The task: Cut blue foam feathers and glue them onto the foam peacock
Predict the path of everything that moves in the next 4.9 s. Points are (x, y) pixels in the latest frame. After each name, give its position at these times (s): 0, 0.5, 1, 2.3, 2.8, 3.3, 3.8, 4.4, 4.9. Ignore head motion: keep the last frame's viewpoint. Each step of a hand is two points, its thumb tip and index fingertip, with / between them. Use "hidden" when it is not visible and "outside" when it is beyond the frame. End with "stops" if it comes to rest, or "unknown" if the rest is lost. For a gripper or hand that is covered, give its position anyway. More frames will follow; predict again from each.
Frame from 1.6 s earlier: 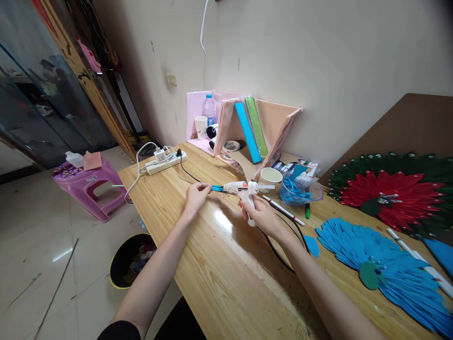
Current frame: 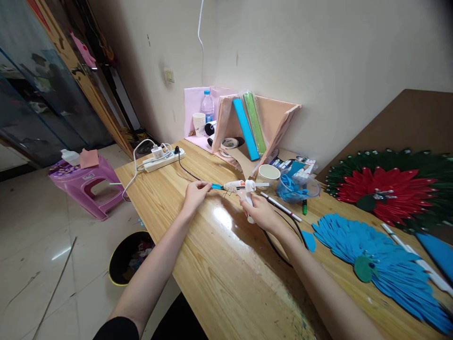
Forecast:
white hot glue gun: (244, 190) (246, 187) (245, 188) (245, 188) (244, 189) (244, 184) (228, 187) (232, 181) (232, 181)
small blue foam feather: (216, 187) (216, 186) (217, 184) (217, 185) (217, 185) (211, 182) (226, 182) (344, 263) (342, 264)
left hand: (213, 183)/(213, 186) (212, 183)/(212, 185) (215, 182)/(213, 184) (214, 182)/(213, 184) (215, 182)/(213, 184) (207, 178)/(206, 181) (219, 179)/(219, 180) (346, 256)/(332, 254) (341, 255)/(327, 255)
right hand: (240, 199)/(246, 210) (243, 196)/(243, 203) (241, 198)/(245, 208) (243, 198)/(249, 210) (240, 198)/(248, 210) (242, 190)/(239, 198) (229, 199)/(231, 190) (383, 284)/(381, 283) (359, 282)/(361, 281)

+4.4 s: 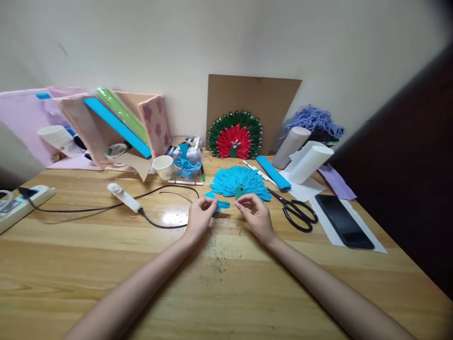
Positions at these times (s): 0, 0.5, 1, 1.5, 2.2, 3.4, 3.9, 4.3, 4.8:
left hand: (220, 200)/(217, 204) (219, 202)/(216, 206) (219, 201)/(216, 206) (219, 202)/(216, 207) (220, 201)/(217, 206) (222, 202)/(220, 210) (223, 204)/(221, 212) stops
right hand: (237, 204)/(238, 203) (231, 211)/(233, 209) (231, 210)/(232, 209) (232, 209)/(233, 209) (233, 208)/(233, 208) (233, 210)/(232, 208) (233, 210)/(232, 209) (234, 211)/(233, 211) (234, 213)/(232, 213)

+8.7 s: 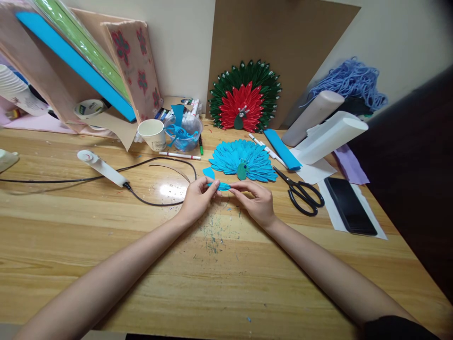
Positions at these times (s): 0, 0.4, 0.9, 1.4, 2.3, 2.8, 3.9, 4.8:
left hand: (221, 181)/(218, 189) (221, 182)/(218, 188) (224, 185)/(222, 188) (225, 185)/(222, 189) (220, 181)/(216, 187) (221, 181)/(217, 180) stops
right hand: (233, 190)/(230, 188) (233, 191)/(230, 190) (232, 192)/(231, 190) (232, 193)/(230, 192) (236, 188)/(234, 189) (236, 186)/(235, 188) (236, 184)/(234, 185) (239, 180)/(239, 177)

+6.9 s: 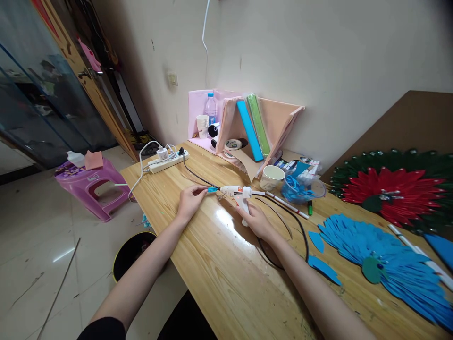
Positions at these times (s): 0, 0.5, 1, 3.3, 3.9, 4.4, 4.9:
white hot glue gun: (239, 195) (238, 195) (240, 194) (223, 179) stops
small blue foam feather: (212, 190) (212, 189) (212, 189) (380, 197) (375, 189) (363, 204) (385, 270)
blue foam peacock: (379, 259) (379, 259) (379, 259) (379, 259) (424, 264) (401, 317) outside
left hand: (208, 190)/(209, 188) (208, 190)/(209, 188) (207, 190)/(208, 188) (379, 191)/(355, 187) (381, 184)/(352, 180) (358, 191)/(346, 191) (384, 256)/(370, 257)

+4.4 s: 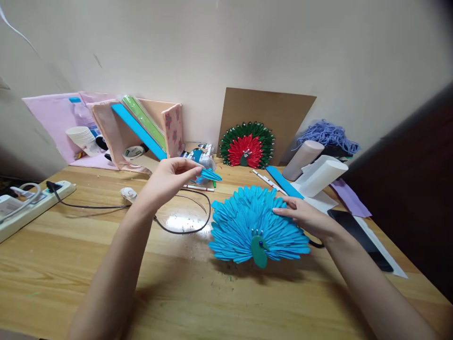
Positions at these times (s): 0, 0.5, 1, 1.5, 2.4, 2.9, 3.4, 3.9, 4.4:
small blue foam feather: (211, 176) (245, 207) (247, 204) (251, 210) (254, 214) (255, 216) (247, 208) (247, 209) (250, 213)
blue foam peacock: (258, 229) (276, 251) (277, 255) (277, 253) (277, 254) (277, 255) (277, 254) (277, 256) (278, 260)
left hand: (203, 169)/(203, 170) (241, 199)/(239, 203) (244, 196)/(243, 199) (247, 202)/(247, 205) (253, 206)/(253, 209) (254, 208)/(254, 211) (245, 200)/(244, 202) (245, 201)/(243, 202) (249, 205)/(247, 208)
right hand: (275, 209)/(267, 203) (279, 214)/(276, 213) (260, 215)/(261, 217) (263, 215)/(264, 219) (262, 215)/(262, 218) (261, 216)/(262, 219) (261, 218)/(259, 216) (258, 227)/(256, 222) (259, 221)/(261, 224)

